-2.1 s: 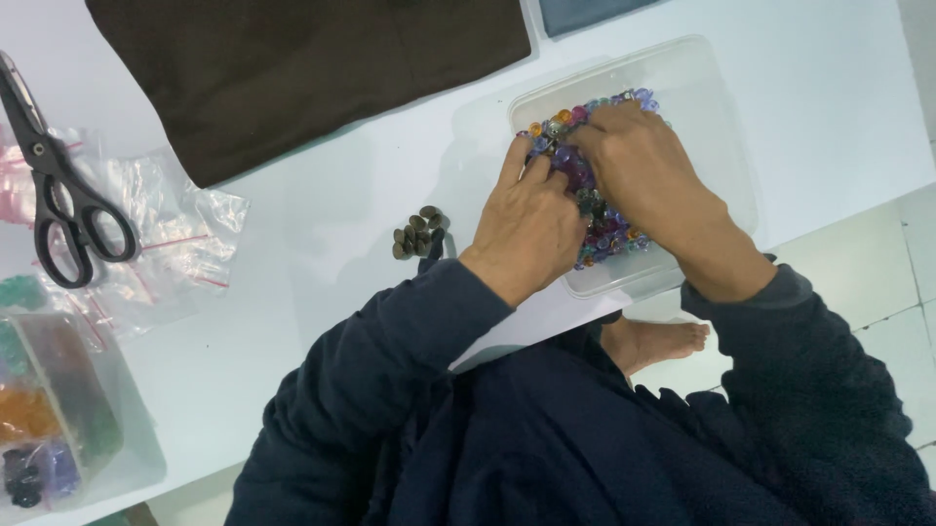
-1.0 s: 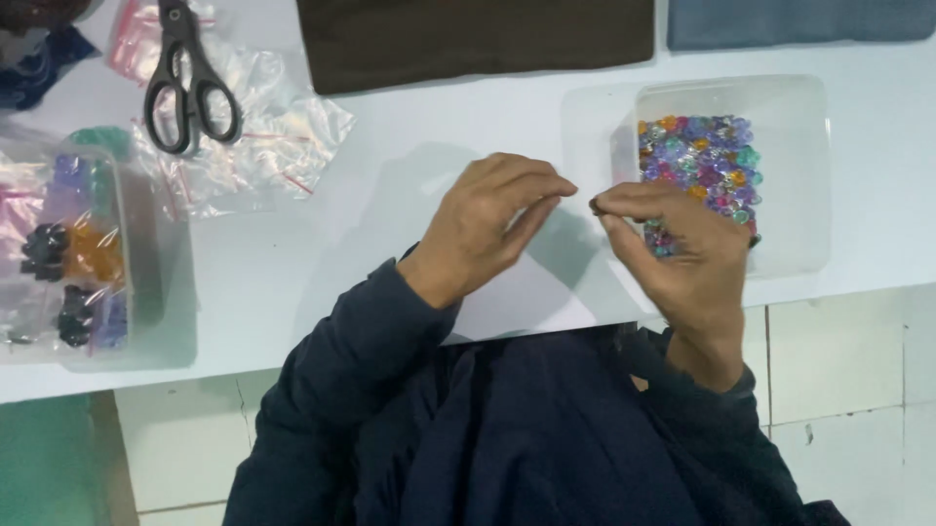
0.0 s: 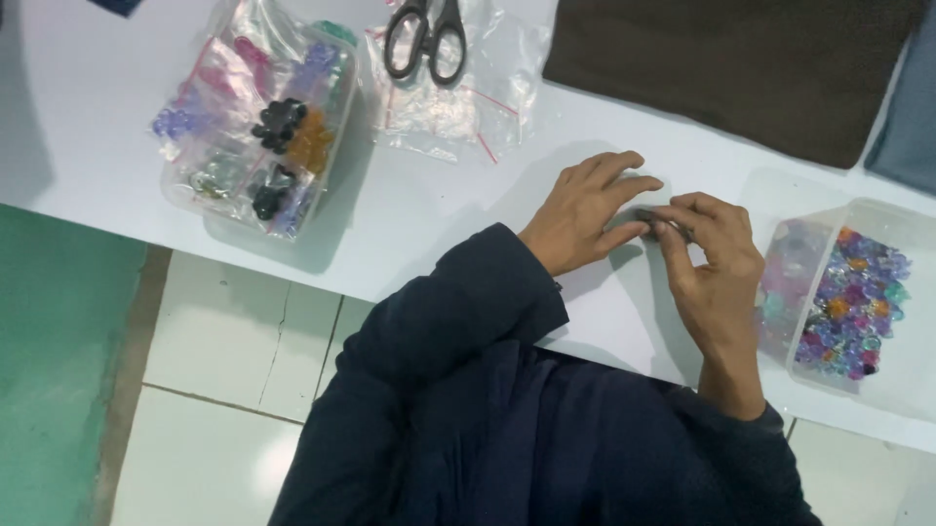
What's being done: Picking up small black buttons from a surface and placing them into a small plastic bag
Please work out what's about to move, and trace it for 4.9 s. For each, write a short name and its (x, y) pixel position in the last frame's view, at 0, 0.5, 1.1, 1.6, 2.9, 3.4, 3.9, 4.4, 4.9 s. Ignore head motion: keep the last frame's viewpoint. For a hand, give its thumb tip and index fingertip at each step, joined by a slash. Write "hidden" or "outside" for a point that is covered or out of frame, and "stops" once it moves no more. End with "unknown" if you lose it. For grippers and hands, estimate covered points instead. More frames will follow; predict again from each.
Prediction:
small clear zip bag with red seal: hidden (440, 147) (415, 152) (426, 174) (700, 274) (703, 267) (683, 232) (682, 237) (685, 244)
left hand: (648, 227)/(657, 182) (415, 170)/(424, 156) (388, 172)/(397, 162) (445, 189)/(406, 148) (702, 324)/(746, 259) (687, 295)/(717, 252) (673, 271)/(698, 211) (686, 277)/(710, 222) (687, 287)/(720, 212)
right hand: (659, 223)/(658, 209) (482, 176)/(492, 151) (418, 172)/(430, 144) (441, 168)/(448, 166) (692, 300)/(703, 291) (705, 306)/(711, 293) (707, 215)/(715, 209) (712, 246)/(715, 240) (718, 244)/(709, 235)

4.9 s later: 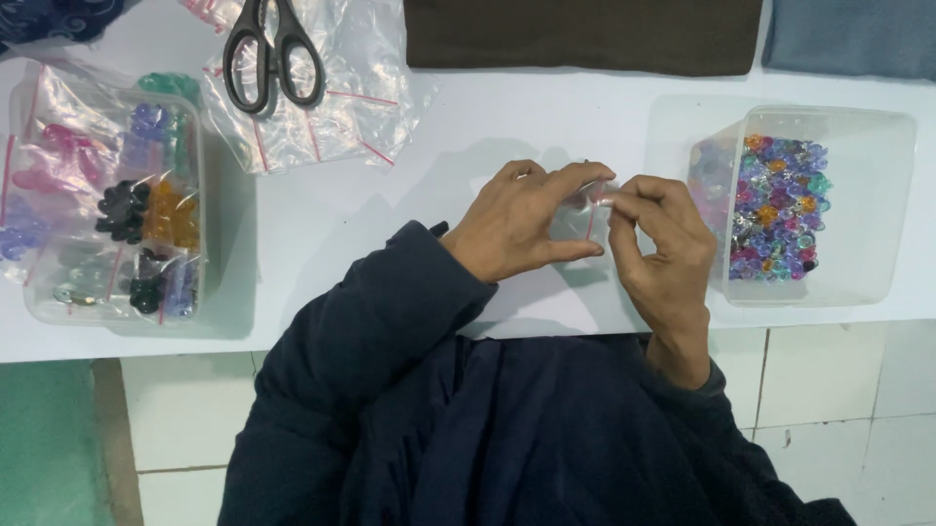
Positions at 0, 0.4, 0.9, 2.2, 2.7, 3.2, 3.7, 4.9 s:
small clear zip bag with red seal: (581, 215) (579, 219) (580, 214) (586, 202) (563, 169) (554, 157) (592, 197) (578, 191)
left hand: (600, 253)/(609, 171) (607, 257)/(599, 187) (606, 245)/(599, 192) (625, 228)/(611, 166) (596, 175)/(570, 135) (589, 153)/(564, 114) (624, 213)/(604, 163) (606, 207)/(582, 163)
right hand: (616, 203)/(603, 198) (623, 214)/(605, 218) (617, 219)/(622, 207) (653, 196)/(647, 185) (607, 198)/(620, 179) (621, 188)/(622, 178) (643, 209)/(661, 198) (634, 183)/(637, 171)

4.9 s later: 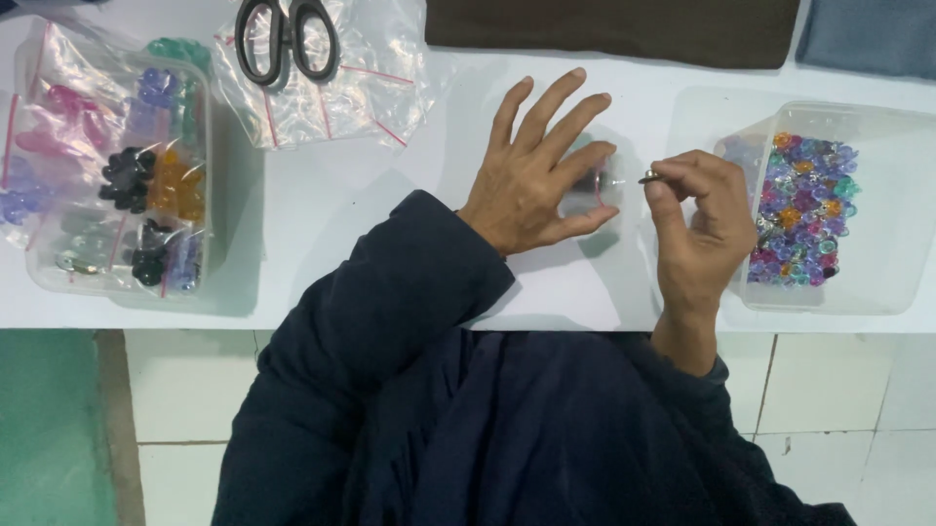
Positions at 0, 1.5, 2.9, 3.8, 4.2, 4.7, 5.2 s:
small clear zip bag with red seal: (594, 184) (583, 162) (576, 152) (580, 150) (577, 140) (576, 148) (604, 181)
left hand: (622, 202)/(599, 155) (616, 178)/(589, 124) (609, 162)/(583, 118) (614, 162)/(590, 111) (604, 162)/(582, 98) (605, 173)/(594, 111) (629, 209)/(630, 146)
right hand: (653, 178)/(658, 165) (642, 165)/(643, 148) (629, 160)/(635, 144) (614, 179)/(613, 161) (625, 172)/(623, 158) (631, 169)/(628, 157) (656, 174)/(655, 163)

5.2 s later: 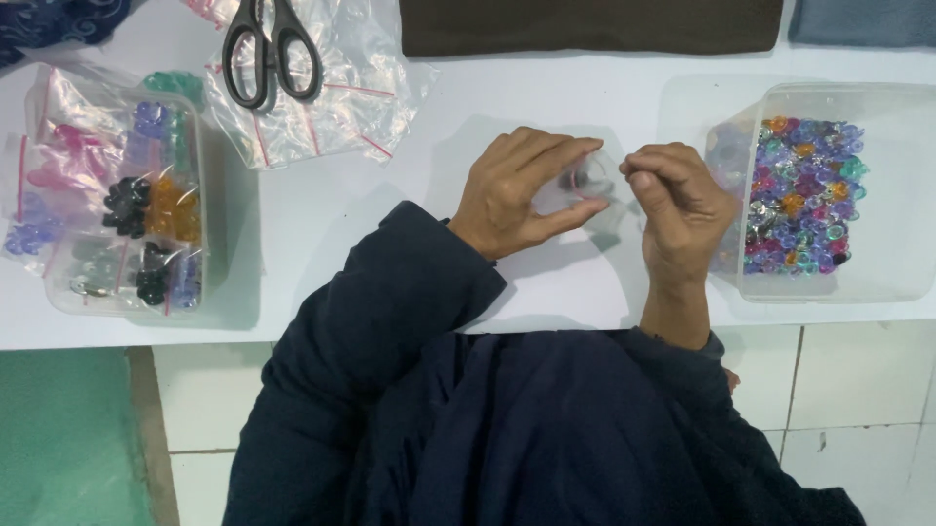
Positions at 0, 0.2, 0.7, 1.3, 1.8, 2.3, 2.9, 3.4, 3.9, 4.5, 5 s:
small clear zip bag with red seal: (578, 178) (541, 122) (557, 158) (567, 177) (549, 158) (561, 162) (550, 156) (563, 177) (543, 156) (558, 170) (555, 160)
small dark button: hidden hidden hidden hidden hidden hidden hidden hidden (591, 176) (608, 157) hidden
left hand: (606, 205)/(600, 142) (562, 147)/(541, 83) (586, 179)/(571, 115) (599, 195)/(587, 133) (590, 168)/(564, 119) (591, 180)/(572, 115) (583, 163)/(556, 117) (596, 192)/(575, 143) (580, 164)/(554, 122) (591, 181)/(567, 135) (588, 182)/(562, 118)
right hand: (635, 168)/(633, 157) (623, 156)/(622, 146) (598, 164)/(596, 156) (630, 159)/(623, 147) (593, 163)/(592, 150) (578, 176)/(578, 155) (580, 172)/(581, 163) (609, 166)/(605, 155) (605, 160)/(600, 149) (612, 163)/(613, 145) (624, 166)/(622, 151)

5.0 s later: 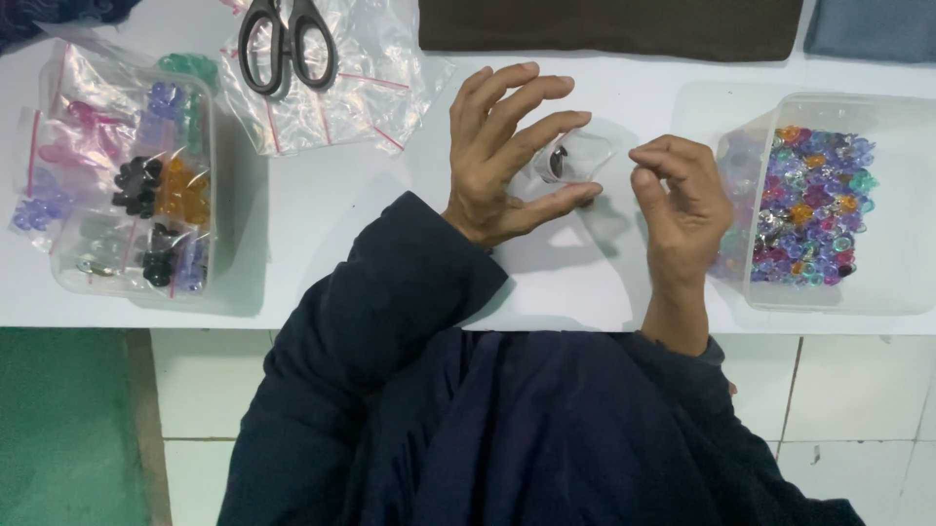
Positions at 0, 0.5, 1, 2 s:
left hand: (602, 182)/(580, 117) (607, 187)/(591, 124) (600, 181)/(579, 144) (603, 177)/(588, 138)
right hand: (638, 168)/(636, 154) (585, 191)/(599, 199) (627, 170)/(625, 159) (598, 185)/(598, 183)

